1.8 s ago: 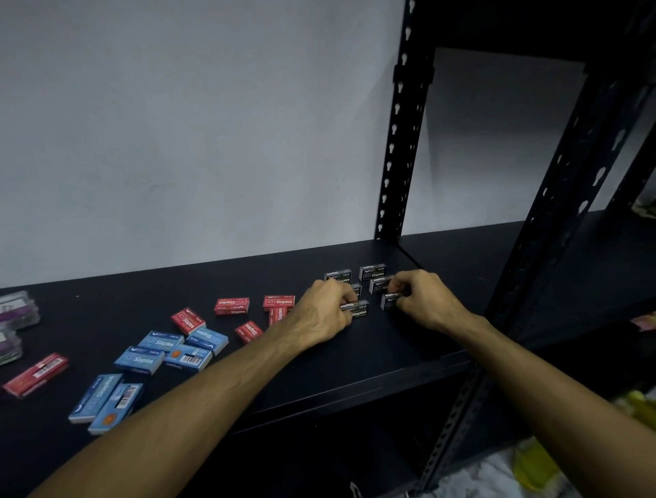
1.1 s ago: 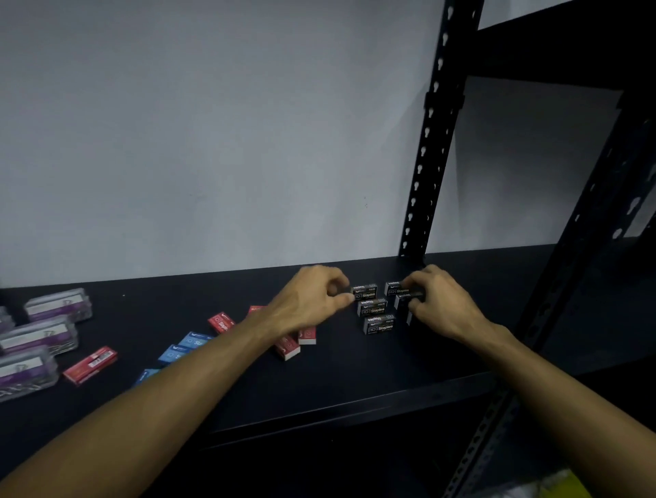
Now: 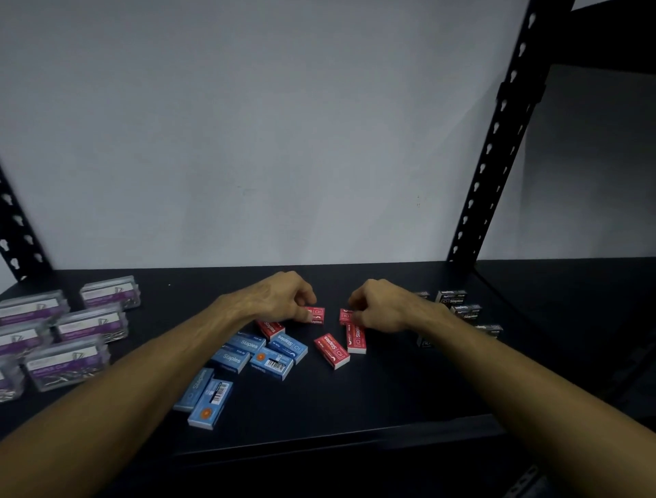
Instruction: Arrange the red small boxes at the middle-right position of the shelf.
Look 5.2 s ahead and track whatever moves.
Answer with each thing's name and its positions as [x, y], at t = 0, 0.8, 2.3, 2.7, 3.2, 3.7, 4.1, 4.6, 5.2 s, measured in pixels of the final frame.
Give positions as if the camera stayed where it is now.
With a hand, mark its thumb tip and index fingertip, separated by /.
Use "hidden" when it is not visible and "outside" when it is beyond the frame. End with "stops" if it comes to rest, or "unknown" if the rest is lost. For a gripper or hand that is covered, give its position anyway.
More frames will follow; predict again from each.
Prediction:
small red staple box: [313, 315] [314, 310] [327, 305] stops
small red staple box: [348, 316] [348, 310] [359, 305] [360, 304] [365, 305] stops
left hand: [311, 316]/[314, 301] [314, 318]/[329, 306] [328, 307]/[338, 298] [331, 306]/[339, 289] [328, 297]/[331, 269] [335, 352]/[342, 333] [328, 357]/[329, 344] [323, 355]/[327, 336] [336, 344]/[339, 333]
right hand: [350, 313]/[348, 302] [352, 306]/[351, 301] [368, 301]/[359, 295] [369, 301]/[358, 293] [365, 298]/[351, 283] [374, 336]/[342, 327] [371, 336]/[352, 323] [372, 342]/[372, 335] [374, 347]/[369, 341]

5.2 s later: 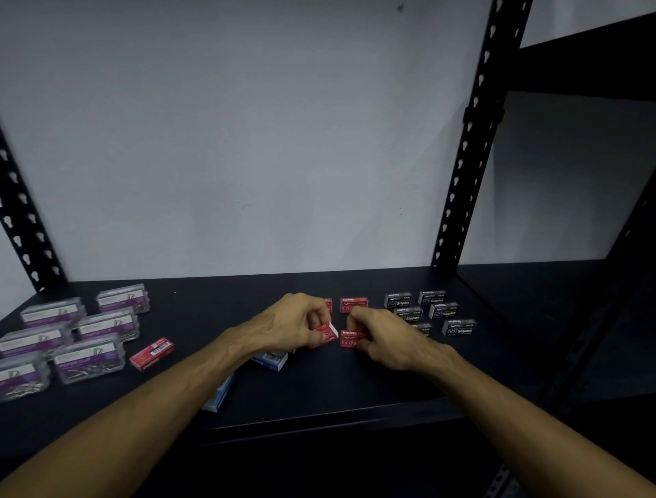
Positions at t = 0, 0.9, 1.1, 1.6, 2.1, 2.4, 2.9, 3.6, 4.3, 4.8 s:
small red staple box: [325, 334] [314, 333] [309, 335] [317, 335] [317, 333] [317, 326] [319, 318] stops
small red staple box: [351, 339] [351, 339] [350, 339] [353, 337] [352, 335] [351, 326] [353, 320] [352, 318] [355, 318] [358, 318]
left hand: [326, 338]/[328, 329] [317, 336]/[316, 325] [311, 340]/[309, 329] [314, 342]/[325, 326] [316, 336]/[323, 328] [315, 329]/[323, 322] [318, 322]/[323, 312] [312, 305]/[312, 295] [239, 294]/[243, 289] [211, 307]/[217, 300]
right hand: [360, 341]/[356, 334] [360, 340]/[357, 336] [359, 339]/[357, 337] [360, 337]/[358, 333] [361, 332]/[354, 329] [361, 323]/[353, 323] [367, 316]/[359, 319] [362, 313]/[356, 300] [320, 310]/[321, 306] [281, 328]/[282, 323]

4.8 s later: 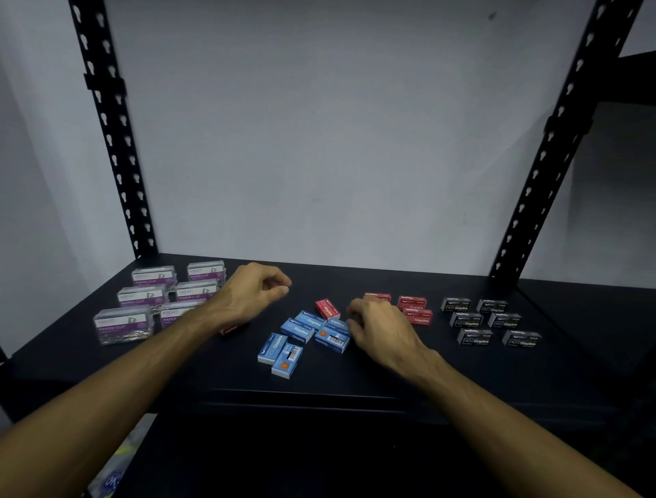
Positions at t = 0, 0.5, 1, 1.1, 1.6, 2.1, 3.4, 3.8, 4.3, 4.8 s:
small red staple box: [230, 330] [239, 324] [248, 319] [248, 319] [257, 310] [252, 314] [299, 298] [360, 309] [389, 325] [394, 327]
small red staple box: [327, 309] [327, 309] [313, 308] [314, 307] [315, 308] [315, 306] [363, 300] [414, 315] [424, 331] [422, 332]
left hand: [286, 287]/[290, 282] [259, 313]/[255, 299] [253, 322]/[261, 303] [253, 324]/[260, 302] [260, 308]/[266, 296] [253, 317]/[261, 300] [297, 304]/[303, 284] [354, 312]/[362, 298] [376, 327]/[386, 313] [379, 329]/[390, 315]
right hand: [347, 314]/[347, 310] [321, 305]/[321, 305] [323, 303]/[316, 299] [323, 304]/[318, 293] [321, 307]/[313, 292] [321, 310]/[314, 295] [377, 303]/[361, 292] [428, 319]/[414, 310] [441, 331]/[423, 326] [437, 331]/[420, 327]

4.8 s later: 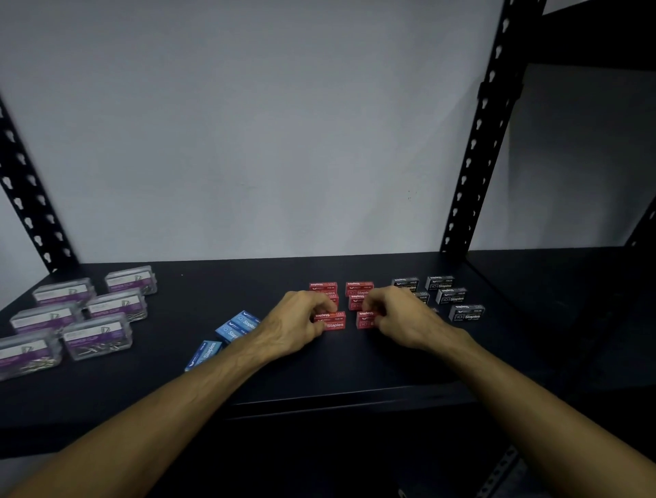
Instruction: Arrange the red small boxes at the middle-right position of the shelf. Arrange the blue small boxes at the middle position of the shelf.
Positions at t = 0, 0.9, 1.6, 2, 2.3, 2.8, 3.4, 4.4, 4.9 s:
small red staple box: [330, 320] [307, 321] stops
small blue staple box: [232, 331] [232, 331] [229, 334] [230, 336] [233, 335] [227, 334] [224, 328] [217, 295] [216, 296]
small blue staple box: [245, 321] [245, 321] [245, 321] [249, 319] [248, 318] [252, 314] [253, 316] [262, 294] [262, 293]
left hand: [324, 321]/[335, 305] [241, 309]/[245, 295] [240, 335]/[234, 331] [238, 335]/[230, 320] [238, 334]/[232, 316] [231, 336]/[223, 322] [223, 332]/[230, 323] [214, 298]/[218, 291] [213, 287]/[207, 266]
right hand: [382, 316]/[366, 314] [306, 300]/[310, 298] [241, 320]/[258, 315] [241, 321]/[259, 314] [243, 319]/[257, 312] [252, 311]/[262, 304] [255, 313]/[252, 306] [269, 288]/[264, 282] [272, 285]/[273, 270]

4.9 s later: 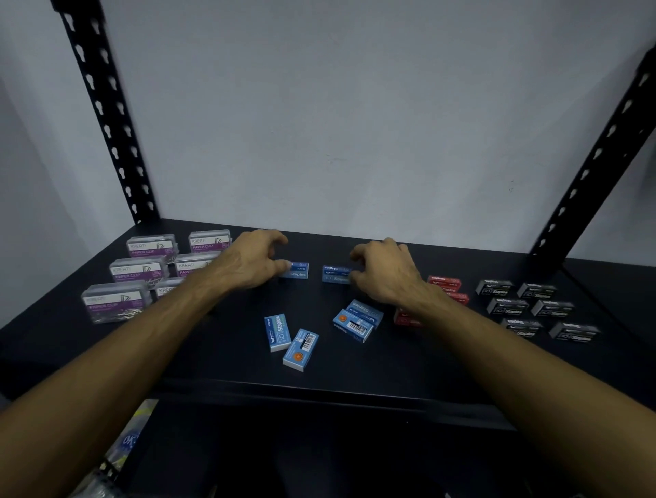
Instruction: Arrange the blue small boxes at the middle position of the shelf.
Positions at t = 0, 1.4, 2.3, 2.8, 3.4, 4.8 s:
small blue staple box: [365, 312] [363, 311] [358, 294] [338, 293] [335, 294] [333, 288]
small blue staple box: [278, 332] [287, 315] [282, 301] [283, 299] [286, 292] [294, 286]
left hand: [292, 261]/[286, 238] [291, 322]/[302, 282] [281, 306]/[289, 294] [282, 303]/[289, 290] [279, 294]/[290, 280] [321, 332]/[308, 317]
right hand: [351, 267]/[352, 251] [357, 313]/[368, 306] [355, 288]/[363, 288] [336, 296]/[335, 286] [345, 297]/[333, 289] [338, 317]/[345, 302]

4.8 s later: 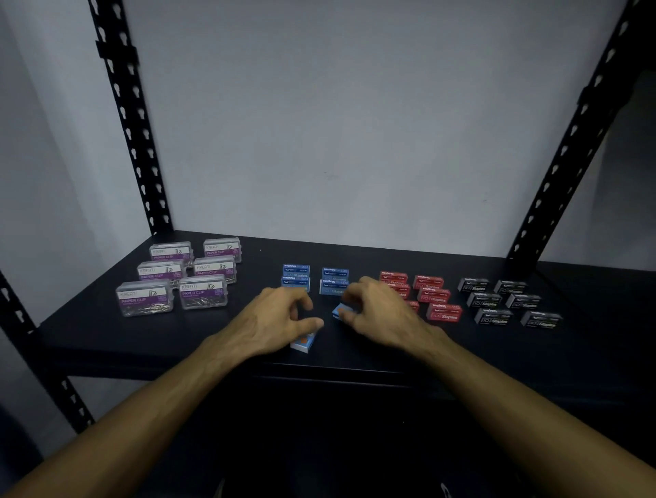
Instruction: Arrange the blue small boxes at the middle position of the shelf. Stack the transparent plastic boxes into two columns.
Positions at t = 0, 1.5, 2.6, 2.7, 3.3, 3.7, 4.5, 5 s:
small blue staple box: [341, 312] [345, 315] [333, 307] [332, 305] [330, 303] [322, 302] stops
small blue staple box: [304, 339] [299, 316] [295, 301] [293, 301] [293, 301] [291, 299] hidden hidden
clear plastic paper clip box: [145, 298] [145, 298] [145, 298] [145, 298] [145, 298] [145, 298] [145, 297] [164, 300]
clear plastic paper clip box: [203, 292] [203, 292] [203, 292] [203, 292] [203, 292] [203, 292] [199, 291] [220, 298]
left hand: [322, 319]/[311, 308] [299, 307]/[312, 297] [292, 300]/[302, 289] [291, 300]/[301, 288] [292, 300]/[301, 285] [278, 281]/[282, 260] [145, 295]/[145, 275] [161, 296]/[171, 283]
right hand: [337, 308]/[342, 297] [357, 301]/[342, 291] [336, 307]/[330, 300] [335, 305]/[329, 299] [333, 306]/[327, 296] [319, 288]/[318, 270] [202, 284]/[197, 259] [223, 291]/[215, 281]

